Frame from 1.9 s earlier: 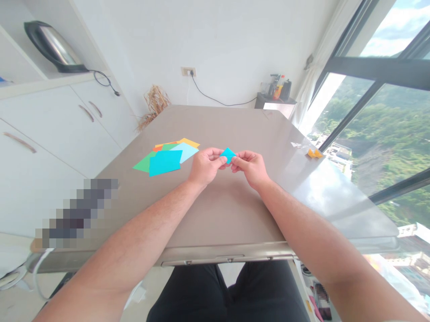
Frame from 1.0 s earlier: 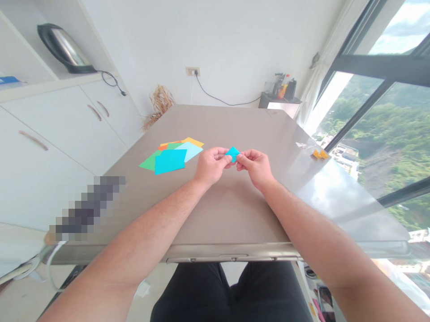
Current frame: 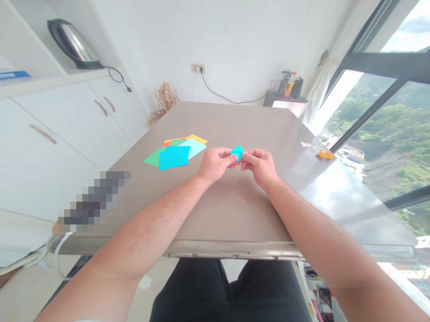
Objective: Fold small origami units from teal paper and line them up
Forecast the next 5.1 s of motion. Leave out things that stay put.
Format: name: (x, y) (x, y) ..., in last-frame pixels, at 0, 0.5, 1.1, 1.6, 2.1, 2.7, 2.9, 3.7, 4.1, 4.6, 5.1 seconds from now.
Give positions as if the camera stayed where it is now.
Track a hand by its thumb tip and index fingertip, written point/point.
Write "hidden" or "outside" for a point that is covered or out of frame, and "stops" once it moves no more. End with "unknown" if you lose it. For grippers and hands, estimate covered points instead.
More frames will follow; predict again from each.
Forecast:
left hand: (243, 155)/(239, 155) (242, 154)/(238, 157) (239, 153)/(234, 160) (238, 155)/(233, 161) (239, 155)/(236, 160) (240, 155)/(234, 162) (240, 159)/(235, 162) (238, 159)/(237, 155) (238, 158)/(235, 156) (231, 159)/(232, 157) (233, 154)/(231, 154)

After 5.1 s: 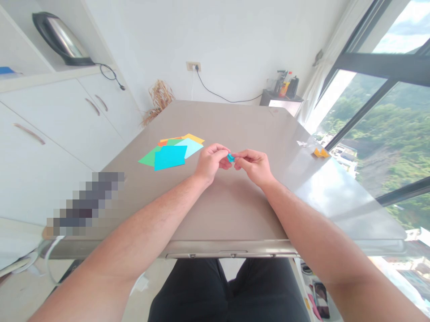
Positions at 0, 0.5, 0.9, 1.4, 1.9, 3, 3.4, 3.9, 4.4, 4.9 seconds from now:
left hand: (229, 153)/(228, 154) (234, 155)/(231, 152) (236, 155)/(230, 152) (234, 155)/(231, 152) (233, 156)/(234, 149) (233, 155)/(236, 153) (237, 155)/(235, 157) (239, 156)/(234, 162) (235, 154)/(233, 151) (232, 152)/(233, 150)
right hand: (236, 160)/(233, 159) (234, 157)/(234, 157) (235, 156)/(235, 152) stops

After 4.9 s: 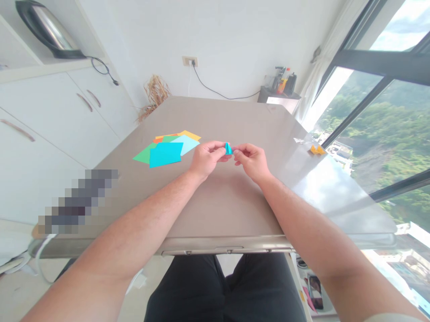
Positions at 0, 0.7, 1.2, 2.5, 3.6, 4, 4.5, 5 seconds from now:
folded teal origami paper: (228, 149) (231, 151) (231, 153) (230, 160) (231, 155) (231, 156) (231, 152) (230, 152)
left hand: (228, 149)/(229, 146) (232, 156)/(233, 150) (235, 159)/(232, 152) (232, 159)/(229, 155) (231, 160)/(230, 159) (230, 160)/(232, 158) (231, 156)/(230, 153) (231, 151)/(228, 149)
right hand: (233, 151)/(231, 153) (230, 155)/(235, 157) (232, 157)/(233, 152) (231, 161)/(234, 162) (235, 159)/(237, 166) (237, 157)/(236, 162) (235, 156)/(236, 161) (233, 151)/(234, 152)

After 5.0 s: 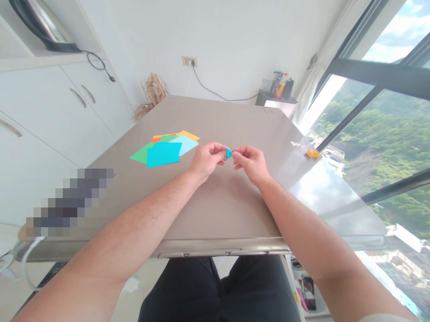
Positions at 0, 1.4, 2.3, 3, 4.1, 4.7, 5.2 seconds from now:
right hand: (232, 153)/(233, 154) (229, 159)/(233, 163) (228, 157)/(231, 164) (226, 157)/(229, 162) (229, 158)/(232, 159) (231, 156)/(233, 152) (230, 157)/(231, 157)

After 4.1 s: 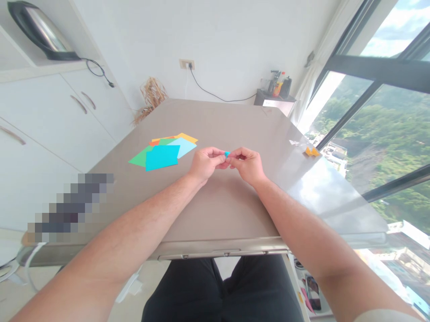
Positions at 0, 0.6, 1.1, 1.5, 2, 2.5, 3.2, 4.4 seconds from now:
left hand: (229, 157)/(226, 155) (231, 155)/(227, 156) (227, 151)/(222, 156) (222, 152)/(220, 155) (222, 151)/(224, 152) (226, 157)/(223, 155) (225, 154)/(220, 155) (226, 158)/(222, 151)

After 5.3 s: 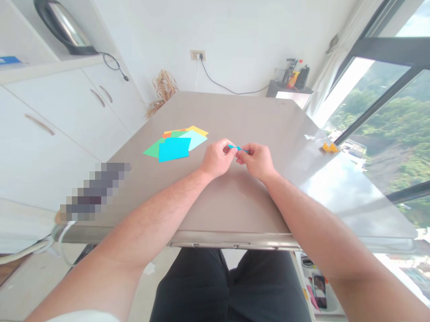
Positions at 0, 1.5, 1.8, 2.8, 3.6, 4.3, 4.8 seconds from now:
folded teal origami paper: (234, 148) (237, 150) (234, 152) hidden (231, 149) (250, 138) (316, 143)
left hand: (236, 149)/(235, 151) (236, 142)/(233, 146) (235, 147)/(235, 143) (237, 151)/(238, 149) (229, 143)/(230, 143) (233, 149)/(233, 148) (238, 157)/(236, 155)
right hand: (238, 153)/(239, 155) (235, 153)/(235, 151) (237, 153)/(235, 155) (239, 154)/(238, 162) (237, 156)/(235, 156) (260, 144)/(255, 148) (324, 149)/(318, 149)

